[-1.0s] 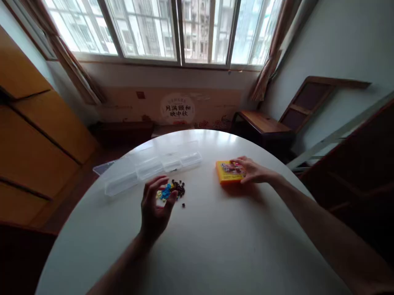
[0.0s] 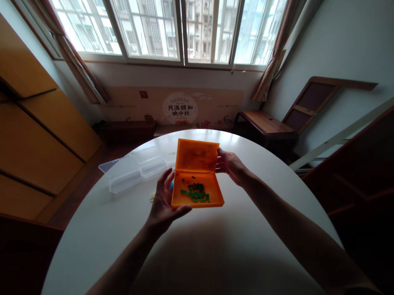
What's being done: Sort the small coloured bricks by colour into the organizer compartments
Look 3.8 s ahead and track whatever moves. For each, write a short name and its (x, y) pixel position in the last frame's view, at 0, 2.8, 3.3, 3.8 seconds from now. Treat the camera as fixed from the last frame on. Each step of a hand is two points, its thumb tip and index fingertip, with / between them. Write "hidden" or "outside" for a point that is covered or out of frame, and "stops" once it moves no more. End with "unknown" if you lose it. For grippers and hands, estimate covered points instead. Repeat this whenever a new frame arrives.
orange hinged plastic box: (197, 174) (214, 188) (181, 175) (167, 170)
left hand: (189, 206)/(172, 169) (191, 203)/(209, 206) (186, 192)/(156, 172) (179, 186)/(135, 162)

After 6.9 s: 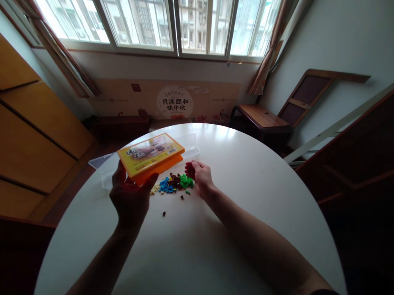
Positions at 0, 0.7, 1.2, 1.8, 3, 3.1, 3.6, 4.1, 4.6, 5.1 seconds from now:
orange hinged plastic box: (151, 158) (151, 164) (186, 159) hidden (191, 142) (191, 141) (198, 140) stops
clear hinged plastic box: (110, 172) (110, 172) (110, 172) (102, 169) (96, 180) (96, 180) (109, 182) stops
clear hinged plastic box: (140, 155) (140, 155) (140, 155) (140, 155) (124, 159) (124, 158) (132, 157) stops
small clear hinged box: (190, 148) (190, 148) (190, 148) (190, 148) (173, 150) (173, 150) (179, 149) stops
left hand: (158, 175)/(130, 155) (153, 175)/(136, 160) (177, 189)/(165, 163) (127, 173)/(121, 167) (129, 179)/(125, 179) (129, 179)/(125, 178) (160, 213)/(144, 159) (221, 271)/(221, 208) (204, 230)/(206, 200) (184, 205)/(170, 172)
right hand: (191, 160)/(187, 165) (185, 164)/(183, 150) (198, 145)/(197, 149) unknown

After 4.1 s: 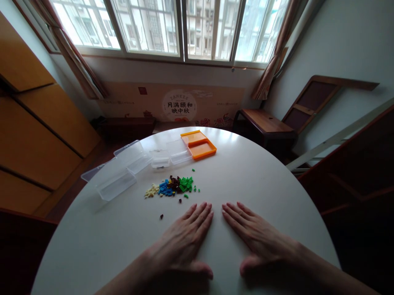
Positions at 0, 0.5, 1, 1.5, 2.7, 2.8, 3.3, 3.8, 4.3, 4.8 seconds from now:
orange hinged plastic box: (198, 145) (198, 145) (198, 145) (198, 145) (198, 143) (200, 143) (208, 147) (239, 153) (237, 156) (237, 156)
clear hinged plastic box: (113, 182) (113, 182) (113, 182) (113, 182) (98, 182) (95, 182) (117, 167) (156, 166) stops
clear hinged plastic box: (135, 160) (135, 160) (135, 160) (135, 160) (132, 160) (131, 159) (146, 159) (182, 161) (178, 163) (178, 163)
small clear box with a dark mark: (160, 158) (160, 158) (160, 158) (160, 158) (160, 158) (160, 158) (168, 158) (200, 161) stops
small clear hinged box: (179, 153) (179, 153) (179, 153) (179, 153) (178, 154) (180, 154) (187, 155) (219, 159) stops
bunch of green bricks: (186, 184) (186, 184) (186, 186) hidden (206, 201) (206, 201) (206, 201) (206, 201) (206, 201) (197, 203)
pile of blue, brown and yellow bricks: (165, 188) (165, 188) (172, 187) (187, 197) stops
left hand: (212, 280)/(216, 214) (198, 236)/(201, 206) (180, 209)/(169, 176) (192, 206)/(194, 180) (140, 171)/(132, 173) (136, 173)/(129, 177) (140, 175)/(137, 177) (174, 174)/(173, 176) (189, 195)/(187, 176) (194, 217)/(191, 182)
right hand: (240, 273)/(222, 214) (230, 241)/(221, 208) (181, 208)/(182, 169) (188, 214)/(183, 190) (192, 161)/(189, 155) (195, 160)/(191, 156) (200, 163)/(198, 162) (233, 169)/(230, 169) (218, 200)/(217, 175) (192, 219)/(189, 183)

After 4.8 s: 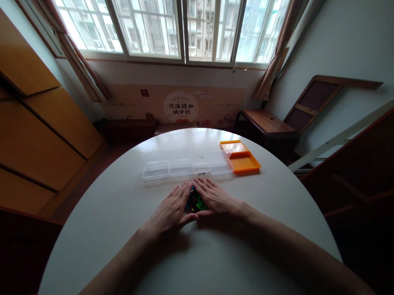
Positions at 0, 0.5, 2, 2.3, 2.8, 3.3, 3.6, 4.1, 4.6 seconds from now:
small blue brick: hidden hidden hidden hidden (191, 198) (199, 187) (239, 162) (241, 163) hidden
left hand: (197, 218)/(194, 184) (183, 209)/(186, 191) (182, 199)/(185, 199) (185, 201)/(190, 200) (187, 200)/(191, 200) (187, 200)/(189, 195) (185, 199)/(186, 194) (178, 197)/(184, 194) (180, 198)/(182, 198)
right hand: (195, 220)/(192, 184) (194, 219)/(193, 186) (193, 199)/(192, 200) (191, 200)/(191, 204) (191, 202)/(191, 201) (204, 186)/(202, 186) (239, 161)/(238, 160) (241, 162)/(239, 160) (229, 168)/(226, 167)

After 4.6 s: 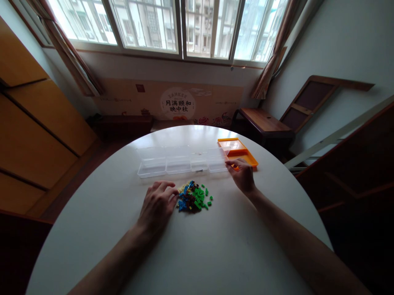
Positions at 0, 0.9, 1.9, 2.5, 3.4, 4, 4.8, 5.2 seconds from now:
small blue brick: hidden (191, 195) (242, 160) (236, 163) hidden hidden hidden hidden
small blue brick: hidden hidden hidden hidden hidden (189, 196) (239, 164) (232, 164)
left hand: (177, 195)/(179, 195) (185, 199)/(191, 199) (180, 194)/(180, 195) (174, 197)/(180, 196) (183, 196)/(186, 196) (184, 197)/(188, 197) (182, 196)/(184, 197) (182, 194)/(185, 194)
right hand: (228, 164)/(225, 163) (193, 198)/(191, 202) (241, 157)/(240, 158) (235, 161)/(233, 160) (195, 195)/(192, 195) (193, 198)/(189, 198) (238, 161)/(237, 159) (232, 163)/(230, 162)

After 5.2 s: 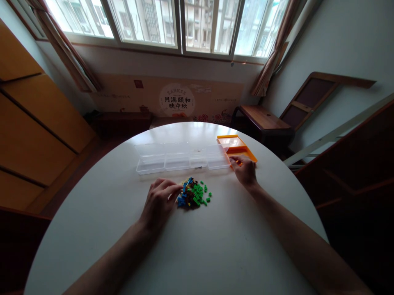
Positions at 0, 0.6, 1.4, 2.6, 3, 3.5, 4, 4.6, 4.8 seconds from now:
small blue brick: hidden hidden hidden (198, 182) (239, 157) (236, 158) (235, 159) stops
left hand: (180, 190)/(183, 190) (183, 194)/(185, 194) (182, 191)/(184, 191) (187, 193)/(187, 192) (185, 192)/(186, 191) (179, 195)/(186, 193) (184, 195)/(186, 196) (188, 196)/(191, 196) (188, 196)/(190, 196)
right hand: (231, 158)/(229, 158) (220, 165)/(217, 165) (214, 170)/(211, 170) (201, 184)/(198, 185) (238, 155)/(237, 155) (236, 156)/(235, 155) (223, 163)/(221, 163) (192, 195)/(188, 197) (192, 197)/(188, 197)

